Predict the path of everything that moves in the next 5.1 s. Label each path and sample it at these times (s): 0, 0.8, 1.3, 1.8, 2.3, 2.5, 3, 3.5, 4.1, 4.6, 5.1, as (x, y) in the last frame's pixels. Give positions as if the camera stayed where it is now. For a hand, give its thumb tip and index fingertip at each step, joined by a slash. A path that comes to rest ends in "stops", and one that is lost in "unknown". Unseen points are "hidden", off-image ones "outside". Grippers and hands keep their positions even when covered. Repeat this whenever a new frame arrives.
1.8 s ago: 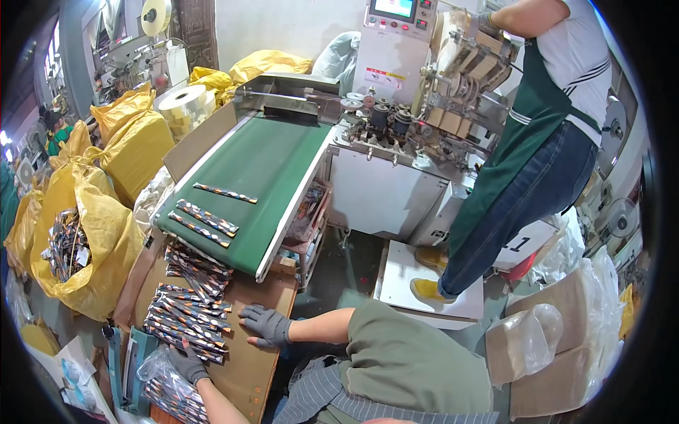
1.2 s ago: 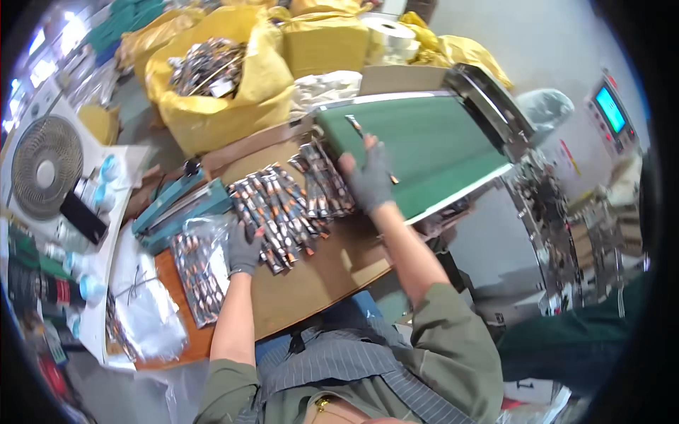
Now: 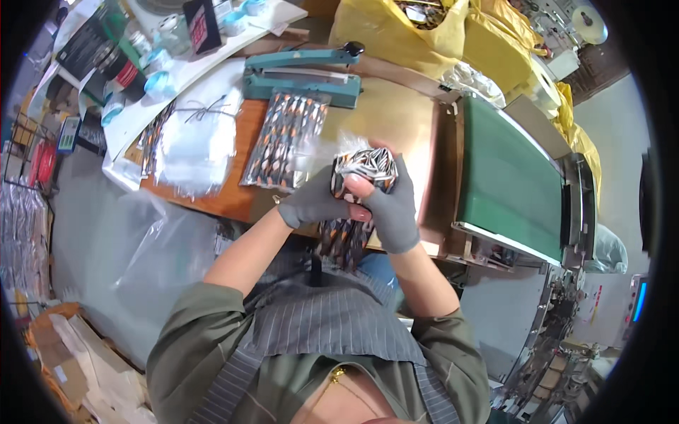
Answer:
bundle of patterned stick packets: (359, 191) (347, 259) (348, 163) (379, 145) (363, 151) (321, 179) (309, 136) (297, 141) (285, 170) (120, 235) (172, 248)
small clear plastic bag: (334, 152) (353, 216) (355, 168) (381, 148) (366, 144) (317, 170) (307, 125) (295, 131) (265, 167) (111, 238) (166, 251)
sealed pack of patterned sticks: (284, 141) (284, 141) (284, 141) (284, 141) (284, 141) (284, 141) (284, 141) (284, 141) (274, 199) (126, 248) hidden
large clear plastic sack: (164, 246) (164, 246) (164, 246) (164, 246) (164, 246) (164, 246) (164, 246) (164, 246) (164, 246) (178, 266) (160, 267)
left hand: (367, 218)/(375, 173) (331, 244)/(319, 242) (340, 127)/(330, 128) (336, 81)/(329, 81) (379, 79)/(383, 80) (330, 169)/(331, 123) (311, 108)/(305, 103) (289, 120)/(276, 116) (248, 155)/(254, 149) (112, 269)/(122, 277) (101, 288)/(109, 299)
right hand: (350, 185)/(371, 140) (391, 221)/(346, 217) (411, 160)/(413, 154) (471, 131)/(473, 129) (401, 123)/(414, 121) (363, 98)/(370, 106) (319, 21)/(338, 18) (353, 64)/(360, 68) (285, 170)/(280, 155) (131, 237)/(125, 216) (153, 236)/(148, 225)

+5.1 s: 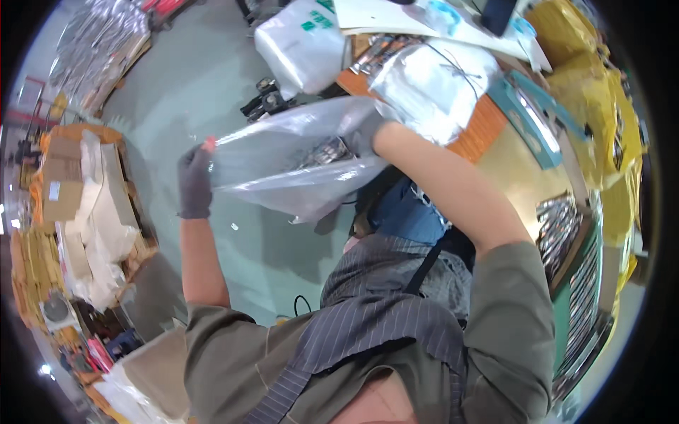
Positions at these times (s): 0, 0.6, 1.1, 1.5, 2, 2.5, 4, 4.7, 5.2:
large clear plastic sack: (292, 164) (324, 154) stops
bundle of patterned stick packets: (559, 233) (559, 233) (559, 229) (552, 204) (544, 216) (544, 216) (541, 213) (556, 227) (486, 280)
small clear plastic bag: hidden hidden hidden hidden hidden (511, 172) (524, 172) (543, 177) (507, 193)
left hand: (212, 143)/(213, 162) (301, 87)/(288, 75) (546, 209)/(544, 179) (537, 222)/(538, 182) (468, 105)/(463, 97) (512, 197)/(506, 196) (551, 192)/(538, 186) (532, 244)/(550, 212) (512, 187)/(512, 197)
right hand: (324, 132)/(318, 116) (498, 246)/(509, 237) (542, 260)/(556, 261) (525, 231)/(529, 227) (524, 280)/(527, 278) (516, 260)/(519, 247) (545, 196)/(548, 209) (544, 235)/(570, 207) (529, 249)/(527, 229)

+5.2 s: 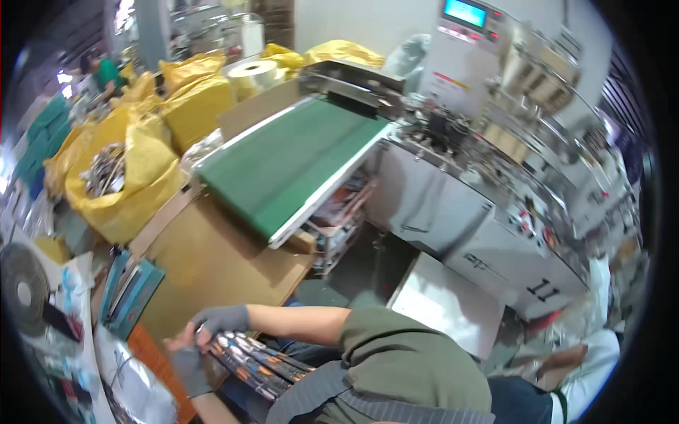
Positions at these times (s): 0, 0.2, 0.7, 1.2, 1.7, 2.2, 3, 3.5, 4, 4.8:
bundle of patterned stick packets: (255, 363) (252, 369) (256, 367) (156, 281) (135, 325) (168, 327) (158, 325) (162, 323) (169, 336) (155, 325)
small clear plastic bag: (182, 341) (166, 336) (230, 359) (156, 276) (141, 322) (163, 321) (158, 324) (160, 321) (167, 334) (154, 323)
left hand: (174, 341)/(186, 330) (193, 339)/(176, 318) (247, 376)/(237, 377) (118, 290)/(118, 289) (115, 306)/(125, 303) (158, 314)/(160, 312) (141, 312)/(146, 314) (168, 333)/(157, 327) (199, 358)/(191, 357) (142, 313)/(143, 313)
right hand: (202, 342)/(190, 344) (180, 333)/(174, 340) (239, 351)/(256, 341) (168, 235)/(172, 226) (129, 284)/(121, 249) (119, 248)/(128, 241) (129, 257)/(135, 255) (187, 340)/(180, 322) (191, 347)/(184, 334) (92, 267)/(95, 252)

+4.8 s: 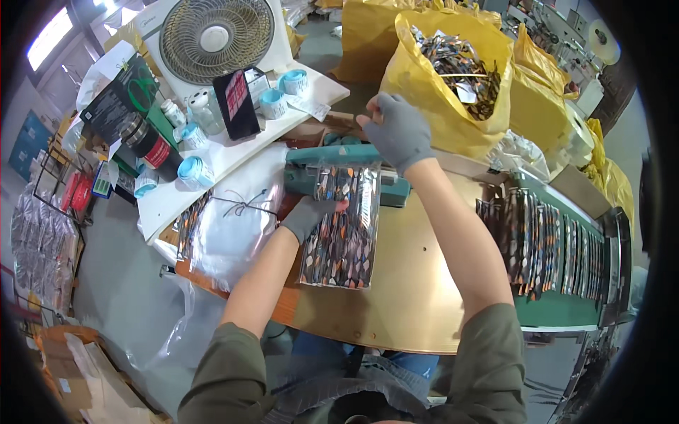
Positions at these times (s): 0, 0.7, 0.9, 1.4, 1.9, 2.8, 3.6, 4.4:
bundle of patterned stick packets: (342, 226) (340, 228) (340, 228) (356, 241) (323, 258) stops
small clear plastic bag: (342, 223) (340, 225) (341, 225) (356, 236) (323, 256) stops
small clear plastic bag: hidden hidden hidden hidden hidden (357, 306) (335, 252) (342, 246)
single patterned stick packet: hidden hidden hidden hidden hidden hidden (590, 258) (571, 235)
left hand: (345, 205)/(341, 199) (344, 200)/(342, 202) (342, 204)/(341, 203) (353, 254)/(349, 231) (292, 264)/(286, 258) (316, 294)/(331, 309) (383, 266)/(369, 241) (393, 261)/(382, 241)
right hand: (361, 121)/(378, 111) (393, 150)/(399, 150) (393, 151)/(396, 152) (362, 269)/(391, 230) (385, 308)/(393, 288) (389, 295)/(398, 296) (575, 271)/(589, 279) (566, 245)/(570, 245)

